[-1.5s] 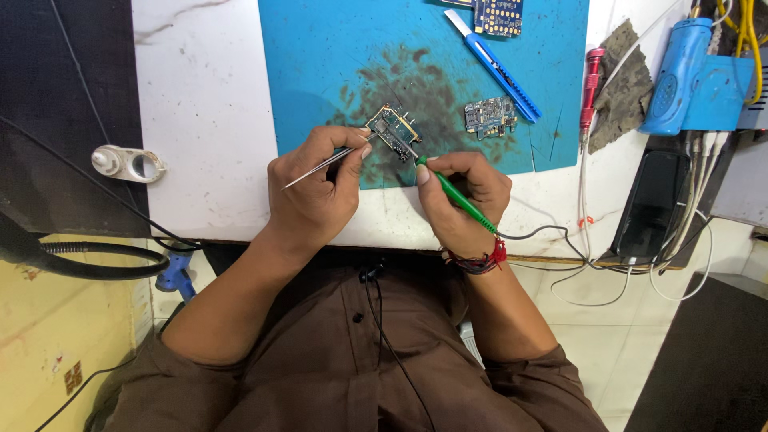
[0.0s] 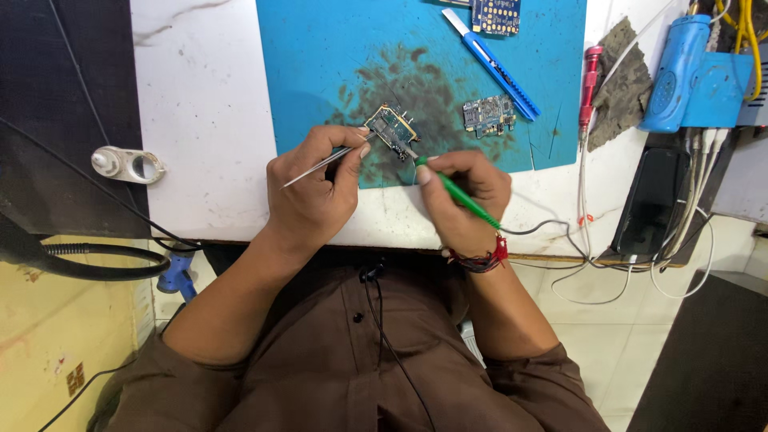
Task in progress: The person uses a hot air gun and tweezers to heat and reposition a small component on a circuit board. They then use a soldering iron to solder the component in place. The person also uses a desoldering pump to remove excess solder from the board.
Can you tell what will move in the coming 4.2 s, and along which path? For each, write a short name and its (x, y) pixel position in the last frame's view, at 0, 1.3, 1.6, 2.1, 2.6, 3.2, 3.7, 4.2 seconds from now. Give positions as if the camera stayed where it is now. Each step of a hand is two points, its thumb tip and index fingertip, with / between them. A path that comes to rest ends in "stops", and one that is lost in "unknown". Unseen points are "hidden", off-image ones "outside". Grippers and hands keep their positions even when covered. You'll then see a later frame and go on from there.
metal tweezers: (326, 162) (328, 152) (324, 151) (323, 153) (320, 153) (312, 176) (294, 164) (353, 350)
green-handled soldering iron: (456, 192) outside outside outside outside hidden hidden hidden
green L-shaped circuit board: (392, 128) (410, 128) (406, 125) (404, 126) (402, 127) stops
left hand: (364, 146)/(352, 139) (376, 137)/(362, 133) (372, 136)/(360, 131) (370, 137)/(357, 133) (369, 137)/(356, 131) (376, 152)/(362, 137) (350, 134)/(346, 134) (422, 331)/(421, 335)
right hand: (427, 171)/(435, 165) outside outside outside outside (378, 169)/(371, 117) unknown

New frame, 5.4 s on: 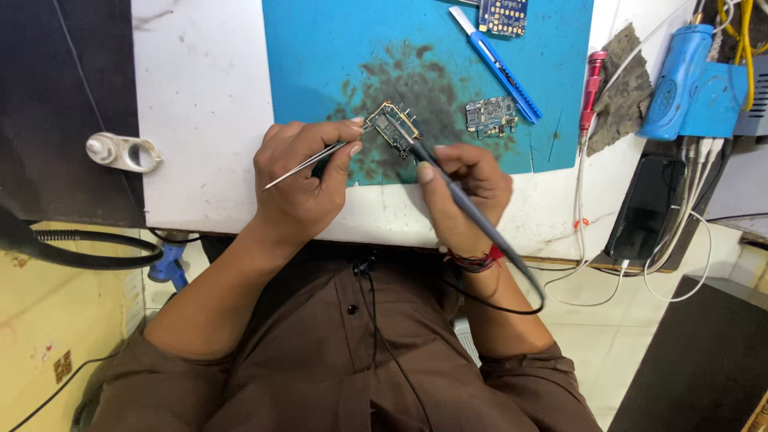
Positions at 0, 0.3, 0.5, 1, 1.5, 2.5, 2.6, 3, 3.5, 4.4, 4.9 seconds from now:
metal tweezers: (312, 161) (314, 159) (315, 161) (319, 164) (327, 170) stops
dark gray soldering iron: (460, 199) (449, 202) stops
left hand: (355, 141)/(354, 137) (355, 143)/(354, 139) (356, 143)/(353, 139) (361, 148)/(358, 142) (366, 152)/(364, 144) stops
right hand: (428, 167)/(439, 152) (411, 170)/(423, 165) (410, 172)/(420, 167) (410, 174)/(415, 166) (411, 166)/(423, 161) stops

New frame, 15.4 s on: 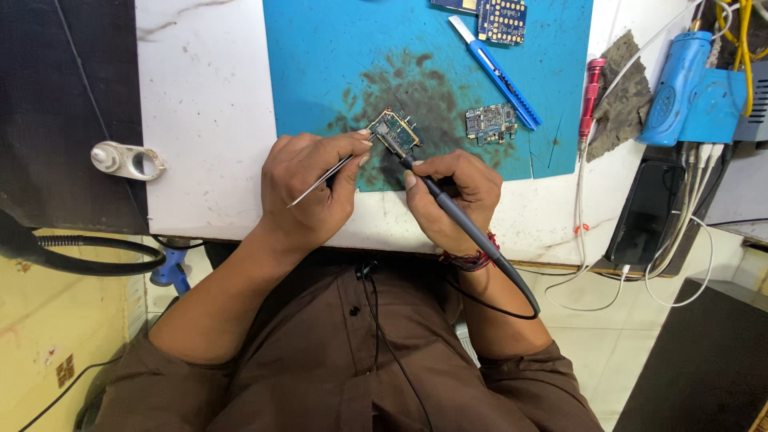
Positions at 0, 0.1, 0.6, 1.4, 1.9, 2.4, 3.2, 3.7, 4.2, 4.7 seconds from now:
metal tweezers: (326, 176) (327, 176) (327, 176) (326, 176) (327, 176) (326, 175) (326, 175) (287, 180) (194, 367) (259, 284)
dark gray soldering iron: (448, 206) (450, 208) (447, 206) (444, 205) (445, 202) (447, 198) (451, 203) (507, 166) hidden hidden
green L-shaped circuit board: (395, 132) (395, 132) (395, 132) (394, 131) (394, 132) (393, 131) (394, 132) (403, 163) stops
left hand: (363, 155)/(363, 152) (362, 155)/(364, 152) (361, 155)/(363, 152) (362, 155)/(362, 150) (361, 156)/(363, 151) (361, 155)/(363, 150) (361, 155)/(363, 150) (331, 156)/(324, 149) (238, 339)/(218, 330) (298, 275)/(295, 267)
right hand: (413, 173)/(421, 169) (414, 174)/(422, 171) (412, 174)/(420, 169) (408, 171)/(414, 164) (411, 167)/(417, 162) (411, 166)/(419, 159) (418, 170)/(425, 167) (450, 116)/(463, 124) unknown

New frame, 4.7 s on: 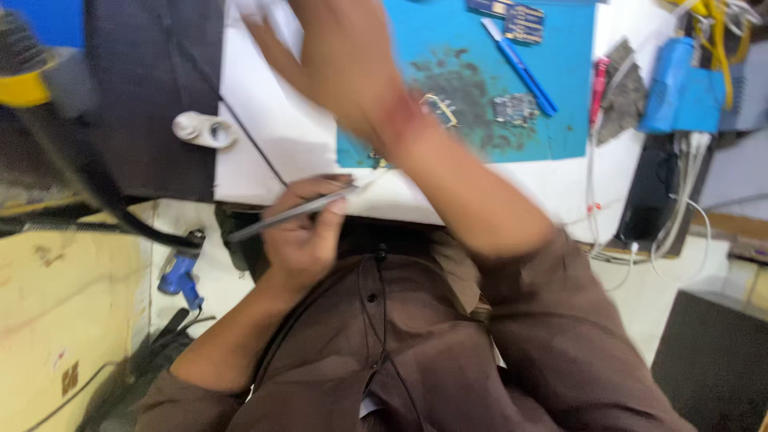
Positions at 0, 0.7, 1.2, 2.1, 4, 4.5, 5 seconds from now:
metal tweezers: (306, 208) (329, 121) (359, 107) (357, 107) (334, 102) (326, 98) (333, 87)
green L-shaped circuit board: (437, 112) (437, 112) (432, 91) (430, 83) stops
left hand: (341, 201)/(340, 193) (367, 110)/(361, 100) (396, 98)/(395, 84) (394, 102)/(390, 88) (376, 91)/(368, 82) (370, 85)/(362, 77) (381, 75)/(373, 60)
right hand: (247, 3)/(271, 0) (462, 291)/(465, 277) (449, 287)/(451, 271) (458, 297)/(451, 285) (606, 175)/(613, 143) unknown

